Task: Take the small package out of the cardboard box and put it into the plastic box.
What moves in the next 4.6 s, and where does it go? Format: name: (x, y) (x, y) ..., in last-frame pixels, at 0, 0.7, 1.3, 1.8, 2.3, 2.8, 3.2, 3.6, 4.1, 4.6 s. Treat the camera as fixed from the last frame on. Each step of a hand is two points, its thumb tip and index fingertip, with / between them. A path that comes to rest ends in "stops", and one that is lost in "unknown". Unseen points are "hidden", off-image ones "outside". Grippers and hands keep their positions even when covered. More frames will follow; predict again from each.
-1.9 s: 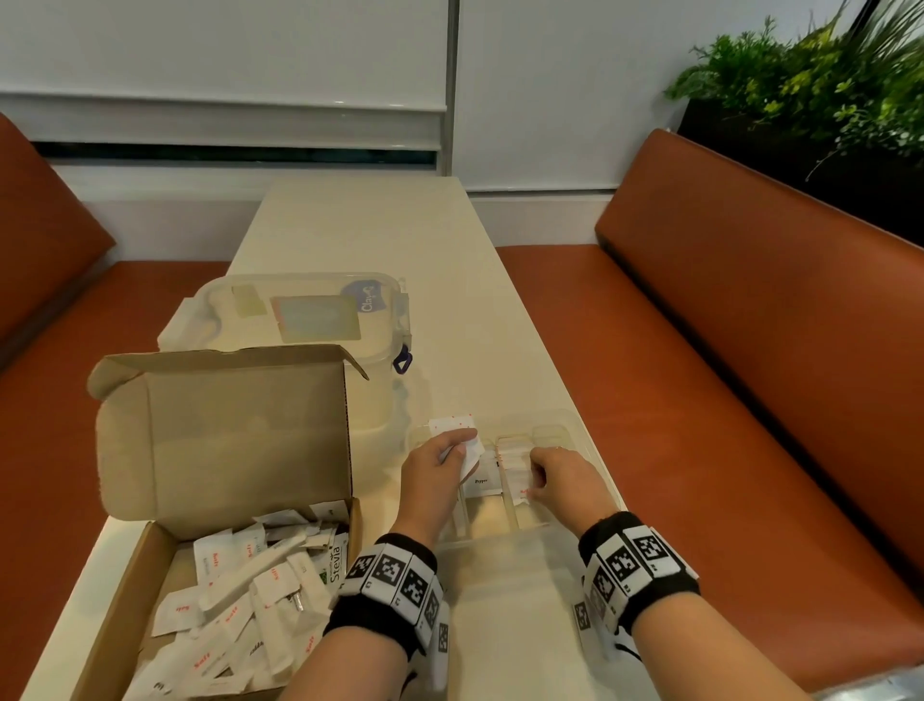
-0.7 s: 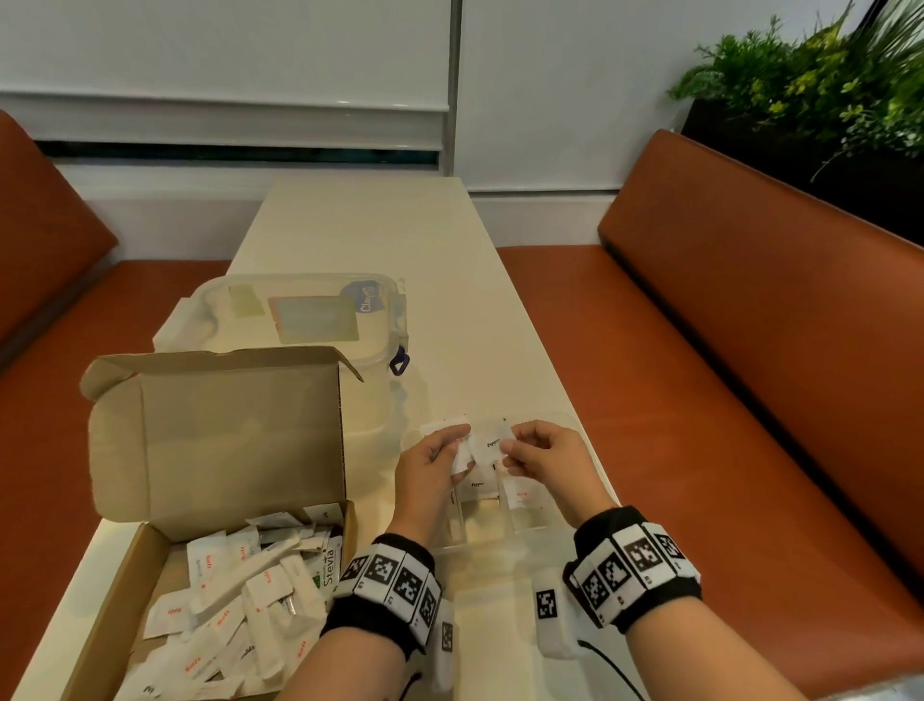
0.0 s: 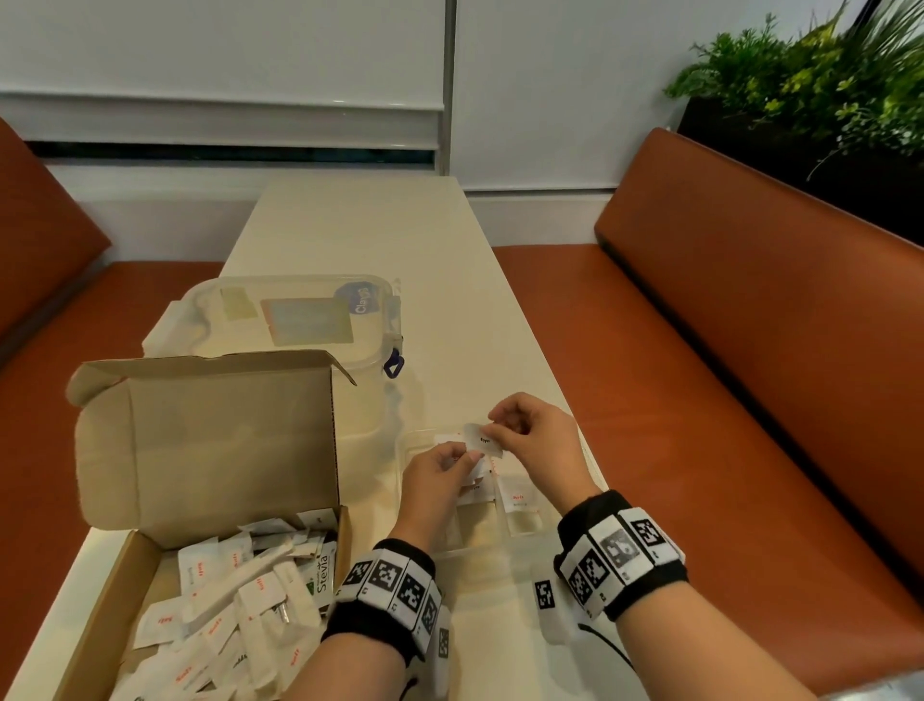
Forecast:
first bunch of white sachets: (465, 461) (415, 423) (428, 429) (439, 433) (450, 442) (452, 452) (447, 447) (445, 441) (452, 448) (453, 447)
white pepper sachet: (482, 439) (468, 476) (462, 474) (467, 481) (472, 487) stops
white sachet with red print: hidden hidden hidden hidden (470, 438) (489, 427) (475, 442) (479, 446) (477, 442) (507, 465)
left hand: (477, 451)/(483, 452) (421, 433)/(432, 410) (431, 437)/(446, 411) (438, 443)/(431, 397) (454, 448)/(451, 403) (452, 445)/(471, 435) (467, 440)/(474, 440) (466, 437)/(467, 430) (473, 442)/(479, 441) (461, 440)/(473, 435)
right hand: (488, 427)/(493, 421) (464, 477)/(468, 478) (469, 485)/(475, 483) (466, 465)/(471, 463) (481, 440)/(487, 438) (495, 426)/(509, 425) (486, 437)/(493, 432) (500, 441)/(496, 443) (480, 439)/(482, 440) (510, 455)/(511, 454)

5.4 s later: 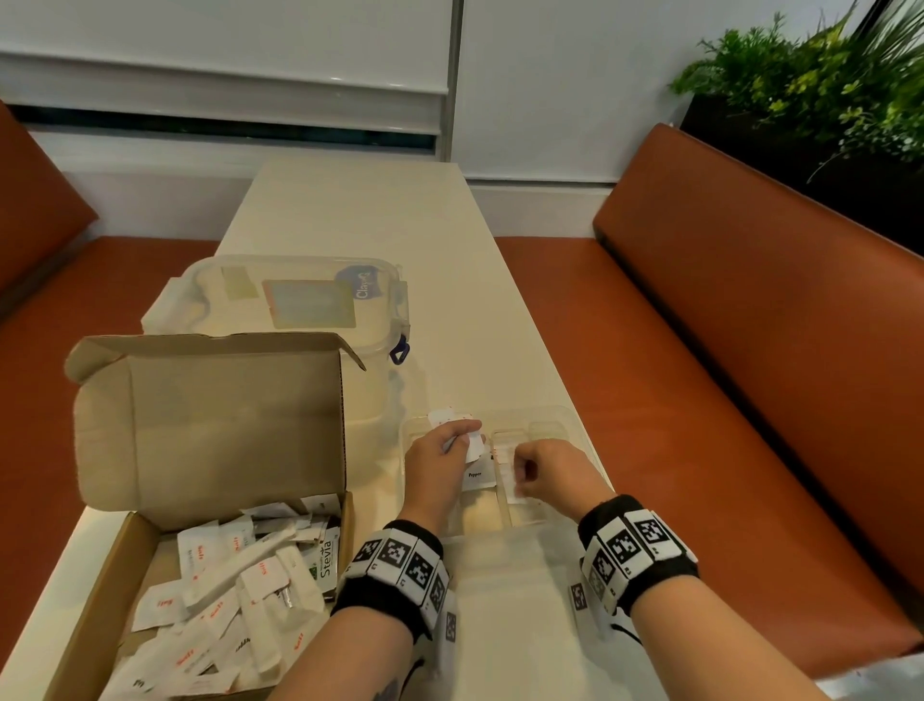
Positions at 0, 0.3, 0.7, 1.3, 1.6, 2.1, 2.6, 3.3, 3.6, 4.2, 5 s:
first bunch of white sachets: (461, 435) (464, 438) (463, 438) (462, 441) (449, 441) (454, 443) (431, 420) (439, 422) (441, 424) (443, 423) (456, 429)
white sachet with red print: (510, 471) (509, 470) (517, 489) (517, 489) (517, 489) (517, 489) hidden hidden hidden hidden hidden
white sachet with red print: hidden hidden hidden (491, 430) (480, 439) (480, 439) (468, 474) (468, 472) (478, 457) (509, 478) (511, 474)
left hand: (459, 437)/(482, 421) (465, 439)/(472, 400) (485, 447)/(467, 396) (472, 423)/(478, 421) (471, 423)/(471, 431) (473, 429)/(477, 432) (429, 419)/(439, 399) (433, 421)/(444, 401) (436, 422)/(447, 401) (440, 423)/(452, 403) (454, 429)/(448, 388)
right hand: (521, 486)/(521, 484) (521, 486)/(521, 483) (499, 426)/(499, 425) (508, 430)/(510, 429) (490, 443)/(496, 443) (482, 440)/(493, 453) (469, 470)/(469, 464) (476, 472)/(472, 457) (478, 460)/(489, 458) (518, 489)/(512, 478) (516, 474)/(520, 471)

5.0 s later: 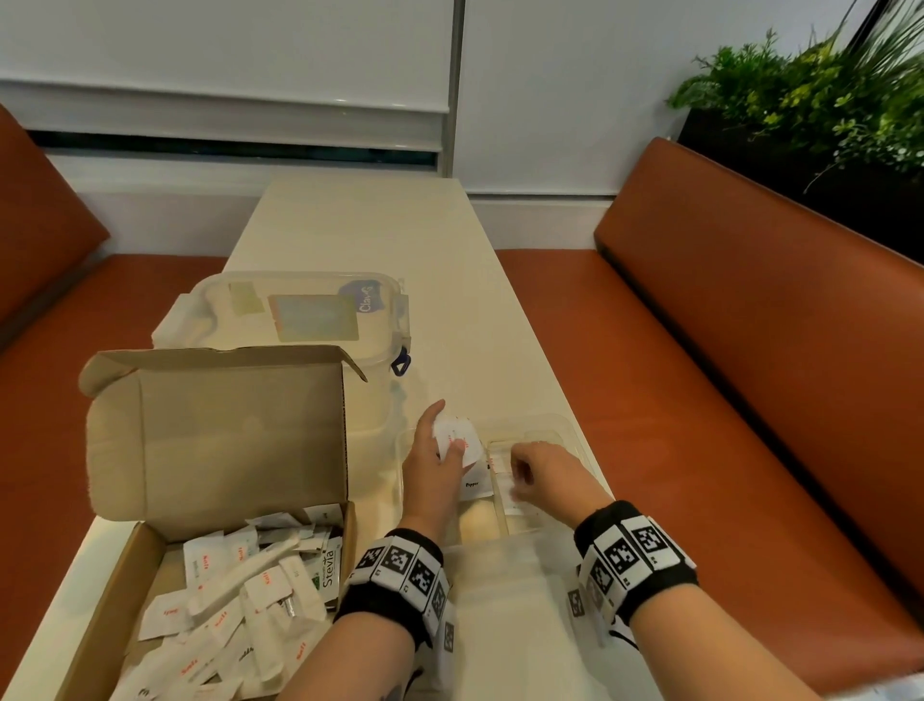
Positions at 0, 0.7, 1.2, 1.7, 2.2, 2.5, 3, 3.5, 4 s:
first bunch of white sachets: (456, 439) (437, 432) (441, 431) (452, 444) (446, 445) (448, 445) (450, 448) (465, 455) hidden
white sachet with red print: hidden (490, 452) (483, 445) (492, 439) (529, 482) (518, 489) (515, 489) (519, 498) (519, 498)
left hand: (455, 439)/(448, 398) (437, 438)/(449, 407) (464, 429)/(468, 424) (485, 439)/(482, 425) (457, 429)/(472, 432) (456, 432)/(474, 435) (459, 432)/(475, 436) (463, 464)/(473, 427) (489, 445)/(493, 432)
right hand: (516, 484)/(520, 481) (505, 436)/(510, 437) (491, 441)/(499, 436) (494, 436)/(491, 430) (527, 474)/(534, 477) (513, 491)/(518, 488) (521, 496)/(534, 490) (511, 449)/(517, 451) (526, 435)/(529, 447)

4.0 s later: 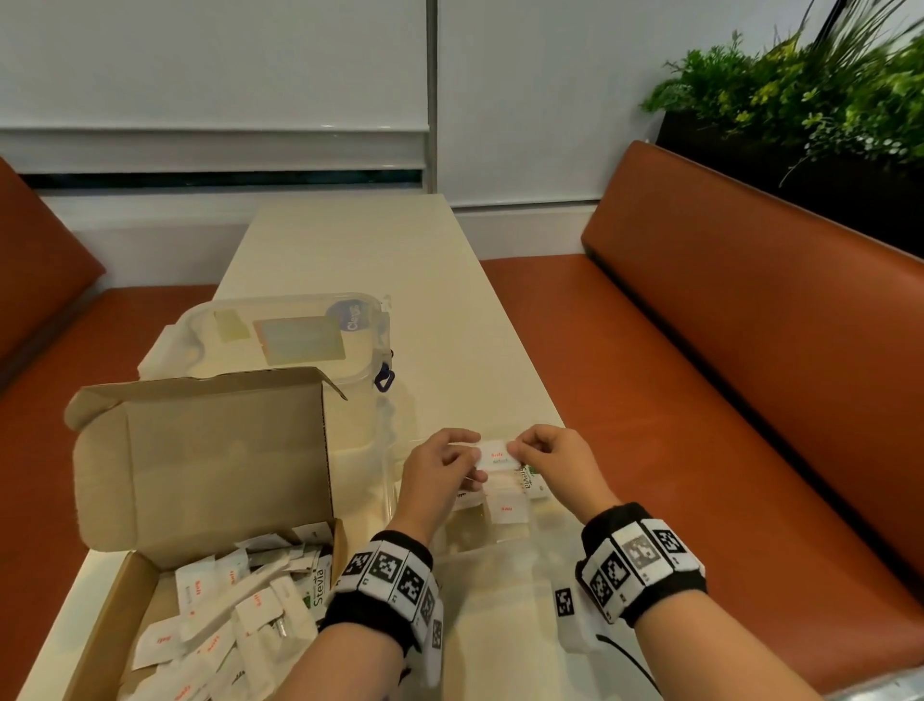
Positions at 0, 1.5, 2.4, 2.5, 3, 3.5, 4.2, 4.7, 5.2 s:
white sachet with red print: (495, 455) (490, 458) (503, 496) (502, 496) (499, 497) (498, 514) stops
left hand: (473, 454)/(477, 441) (490, 458)/(488, 451) (451, 455)/(445, 416) (450, 456)/(444, 416) (445, 462)/(445, 420) (312, 480)/(321, 497) outside/(186, 676) (238, 635)/(206, 612) (175, 561)/(171, 525)
right hand: (509, 443)/(513, 454) (499, 452)/(500, 451) (506, 506)/(508, 494) (509, 508)/(508, 499) (514, 495)/(514, 506) (325, 538)/(334, 542) (270, 664)/(252, 663) (255, 645)/(250, 646) (243, 546)/(243, 559)

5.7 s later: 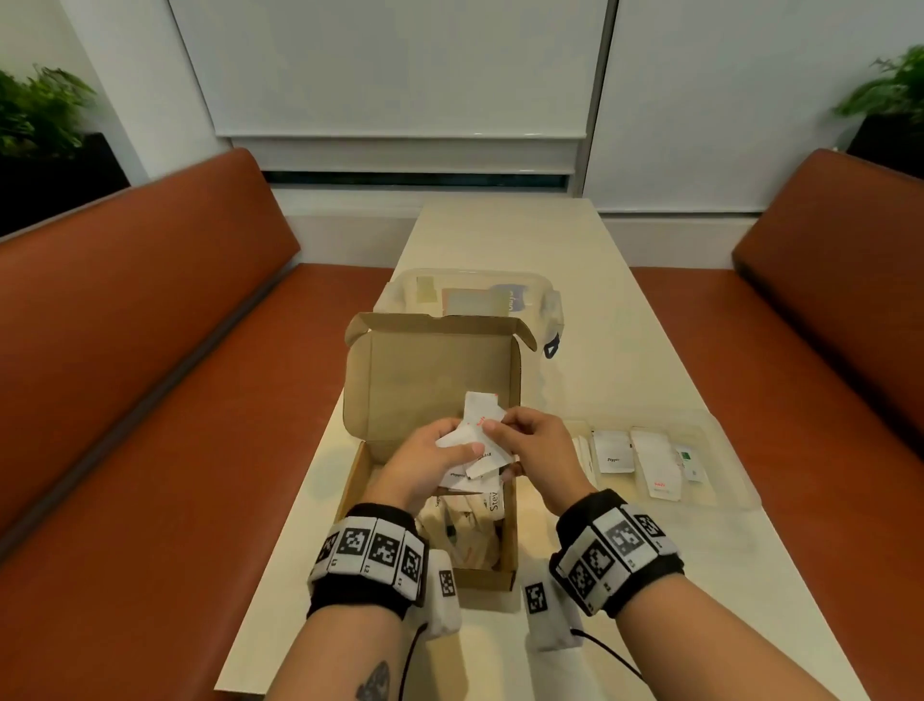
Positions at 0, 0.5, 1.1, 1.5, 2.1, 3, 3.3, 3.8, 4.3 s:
second bunch of white sachets: (474, 447) (558, 436) (600, 430) (611, 426) (624, 432) (608, 428) (609, 429) stops
white sachet with red print: (482, 409) (600, 394) (629, 413) (640, 418) (639, 417) (657, 473) (658, 480) (655, 478) (651, 472)
left hand: (484, 447)/(483, 431) (553, 433)/(573, 414) (616, 409)/(616, 406) (606, 405)/(612, 406) (627, 403)/(629, 406) (600, 415)/(608, 405) (603, 417)/(611, 406) (604, 419)/(613, 409) (609, 421)/(618, 412)
right hand: (486, 421)/(493, 438) (603, 403)/(608, 418) (614, 424)/(615, 392) (651, 419)/(650, 416) (648, 420)/(653, 420) (660, 464)/(659, 466) (661, 473)/(659, 472) (664, 471)/(658, 476) (664, 484)/(661, 478)

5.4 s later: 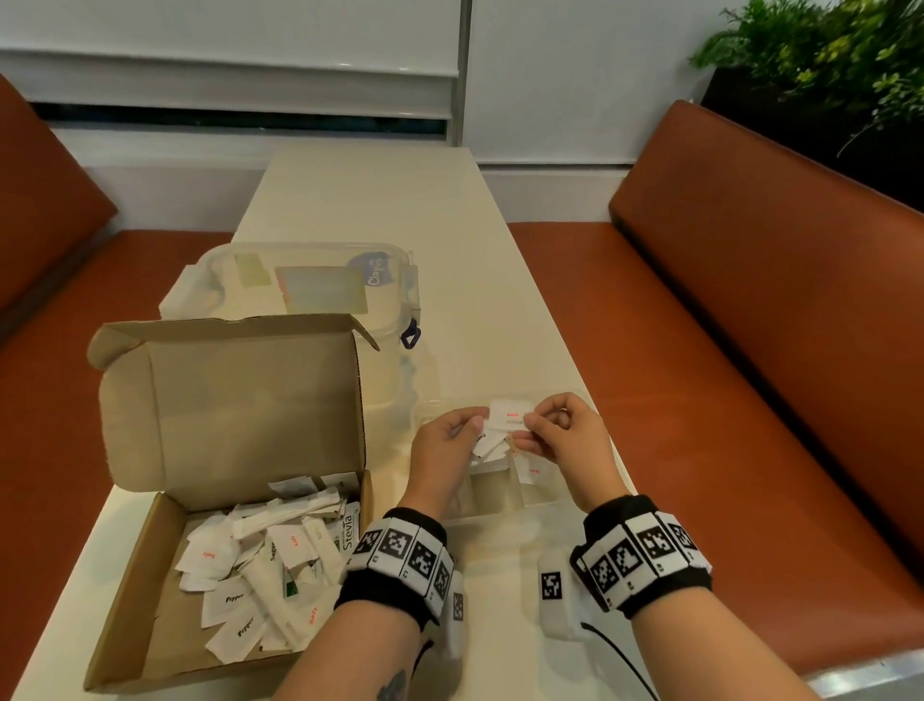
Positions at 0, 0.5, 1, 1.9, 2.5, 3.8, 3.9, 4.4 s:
second bunch of white sachets: (488, 441) (484, 442) (491, 450) (481, 441) (486, 441) (470, 445) (473, 447) (446, 429)
white sachet with red print: (510, 416) (509, 421) (509, 425) (526, 464) (525, 463) (529, 473) stops
left hand: (478, 418)/(492, 410) (496, 424)/(495, 408) (501, 425)/(500, 421) (477, 419)/(485, 403) (485, 422)/(493, 406) (458, 423)/(473, 408) (467, 417)/(479, 405) (432, 408)/(437, 391)
right hand: (530, 417)/(536, 411) (516, 420)/(517, 421) (503, 424)/(507, 425) (535, 482)/(541, 476) (532, 478)/(541, 470) (491, 401)/(490, 402) (494, 396)/(491, 397) (495, 410)/(493, 424)

